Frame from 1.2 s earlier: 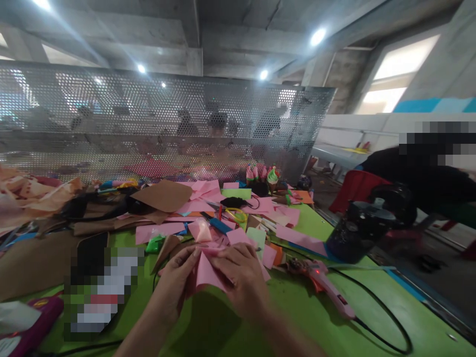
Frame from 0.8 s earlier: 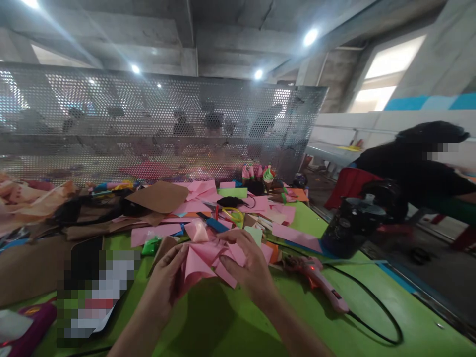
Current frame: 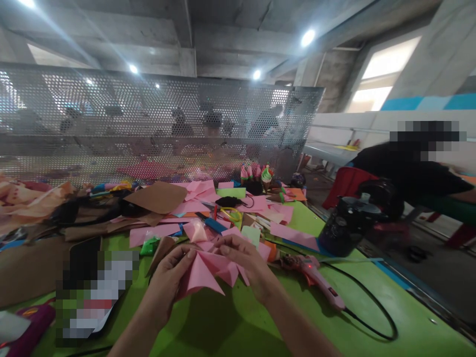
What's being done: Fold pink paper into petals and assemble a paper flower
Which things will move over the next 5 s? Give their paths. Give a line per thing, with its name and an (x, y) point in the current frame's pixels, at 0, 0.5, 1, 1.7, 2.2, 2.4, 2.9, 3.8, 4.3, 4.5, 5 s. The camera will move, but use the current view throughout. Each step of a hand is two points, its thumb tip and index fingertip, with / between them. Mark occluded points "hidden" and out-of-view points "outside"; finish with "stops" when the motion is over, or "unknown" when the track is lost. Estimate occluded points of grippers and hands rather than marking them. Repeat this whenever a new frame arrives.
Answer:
right hand: (223, 250)/(218, 249) (213, 260)/(220, 261) (212, 258)/(217, 265) (212, 260)/(213, 248) (213, 279)/(195, 254) (207, 275)/(193, 255) (219, 265)/(210, 258) (209, 257)/(210, 257) (214, 266)/(211, 260) (222, 258)/(215, 258) (222, 258)/(216, 253)

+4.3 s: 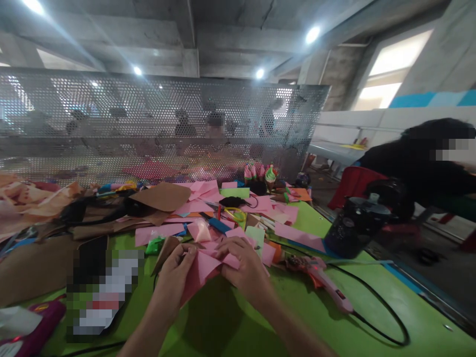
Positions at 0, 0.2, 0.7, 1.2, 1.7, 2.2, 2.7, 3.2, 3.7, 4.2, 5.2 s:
folded pink paper: (204, 268) (205, 269) (206, 268) (206, 267) (206, 272) (207, 271) (207, 273) (207, 275) (207, 275) (206, 273) (211, 279)
left hand: (199, 246)/(200, 251) (201, 247)/(202, 248) (202, 248)/(201, 250) (200, 247)/(199, 250) (206, 254)/(207, 254) (202, 249)/(201, 256) (203, 251)/(205, 256) (206, 253)/(206, 259) (204, 251)/(202, 260) (202, 249)/(201, 259) (210, 255)/(208, 264)
right hand: (219, 266)/(216, 260) (226, 259)/(219, 258) (227, 259)/(221, 254) (222, 261)/(222, 251) (212, 262)/(214, 261) (214, 259)/(218, 261) (214, 257)/(217, 266) (211, 262)/(220, 275) (211, 263)/(222, 275) (210, 260)/(226, 275) (210, 269)/(221, 277)

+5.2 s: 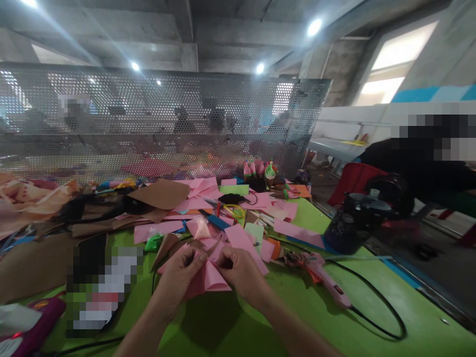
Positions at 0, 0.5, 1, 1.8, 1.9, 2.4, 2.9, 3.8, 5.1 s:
folded pink paper: (209, 276) (205, 267) (202, 269) (207, 260) (207, 261) (205, 257) (204, 256) (202, 258) (200, 260)
left hand: (209, 252)/(207, 260) (201, 248)/(198, 259) (203, 249)/(201, 258) (205, 252)/(208, 248) (205, 251)/(208, 247) (203, 247)/(206, 247) (204, 248)/(204, 250) (200, 243)/(206, 245) (196, 242)/(198, 246)
right hand: (209, 266)/(220, 273) (210, 259)/(220, 273) (209, 261)/(220, 269) (215, 257)/(222, 259) (214, 259)/(218, 255) (219, 255)/(222, 251) (224, 251)/(221, 248) (215, 253)/(212, 250) (222, 257)/(217, 248)

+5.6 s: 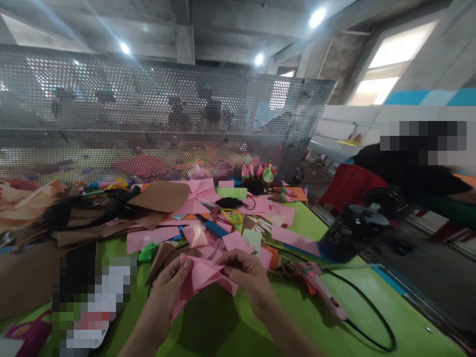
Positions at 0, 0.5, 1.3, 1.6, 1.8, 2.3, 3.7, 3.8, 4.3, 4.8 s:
folded pink paper: (201, 276) (206, 280) (209, 283) (214, 291) (206, 282) (205, 272) (201, 276) (205, 276) (205, 282) (202, 279)
left hand: (195, 259)/(197, 257) (202, 267)/(203, 271) (206, 269)/(212, 263) (216, 278)/(217, 265) (205, 267)/(207, 261) (193, 257)/(196, 255) (196, 261)/(198, 262) (198, 263)/(200, 267) (204, 269)/(210, 270) (199, 262)/(196, 269)
right hand: (224, 272)/(219, 263) (214, 270)/(221, 274) (216, 270)/(217, 273) (214, 272)/(215, 279) (216, 269)/(219, 277) (222, 257)/(221, 267) (225, 271)/(216, 264) (223, 271)/(214, 263) (210, 273)/(216, 276) (216, 268)/(220, 270)

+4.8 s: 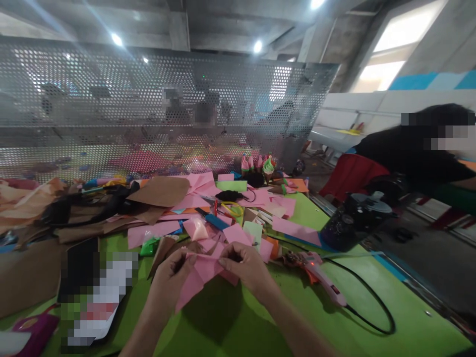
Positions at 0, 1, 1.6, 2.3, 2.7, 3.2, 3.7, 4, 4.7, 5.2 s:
folded pink paper: (203, 271) (210, 275) (209, 268) (208, 275) (222, 279) (207, 267) (203, 263) (208, 265) (200, 268) (202, 272)
left hand: (200, 255)/(198, 261) (210, 268)/(207, 280) (201, 256)/(200, 249) (207, 263)/(210, 268) (220, 281)/(225, 283) (210, 262)/(212, 265) (205, 257)/(206, 256) (203, 258)/(201, 252) (196, 253)/(195, 252) (200, 254)/(197, 264)
right hand: (217, 260)/(221, 262) (214, 262)/(216, 266) (213, 265)/(219, 260) (210, 269)/(220, 271) (218, 255)/(225, 263) (214, 260)/(222, 264) (213, 260)/(215, 255) (219, 255)/(221, 258) (220, 260)/(220, 251) (224, 262)/(220, 257)

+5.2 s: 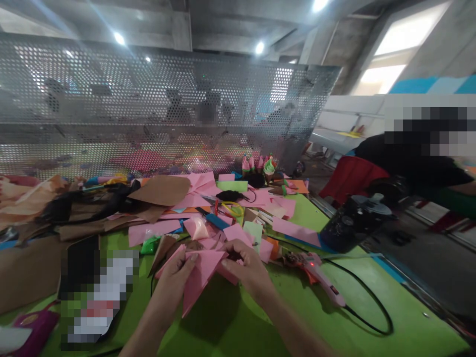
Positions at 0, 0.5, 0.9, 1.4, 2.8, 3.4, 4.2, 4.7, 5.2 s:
folded pink paper: (203, 271) (203, 273) (202, 273) (202, 272) (204, 274) (202, 275) (204, 288) stops
right hand: (225, 262)/(221, 257) (230, 261)/(225, 256) (226, 260)/(222, 255) (226, 258)/(221, 253) (223, 249)/(229, 257) (222, 259)/(221, 254) (232, 266)/(223, 263) (215, 264)/(220, 259) (212, 265)/(219, 263)

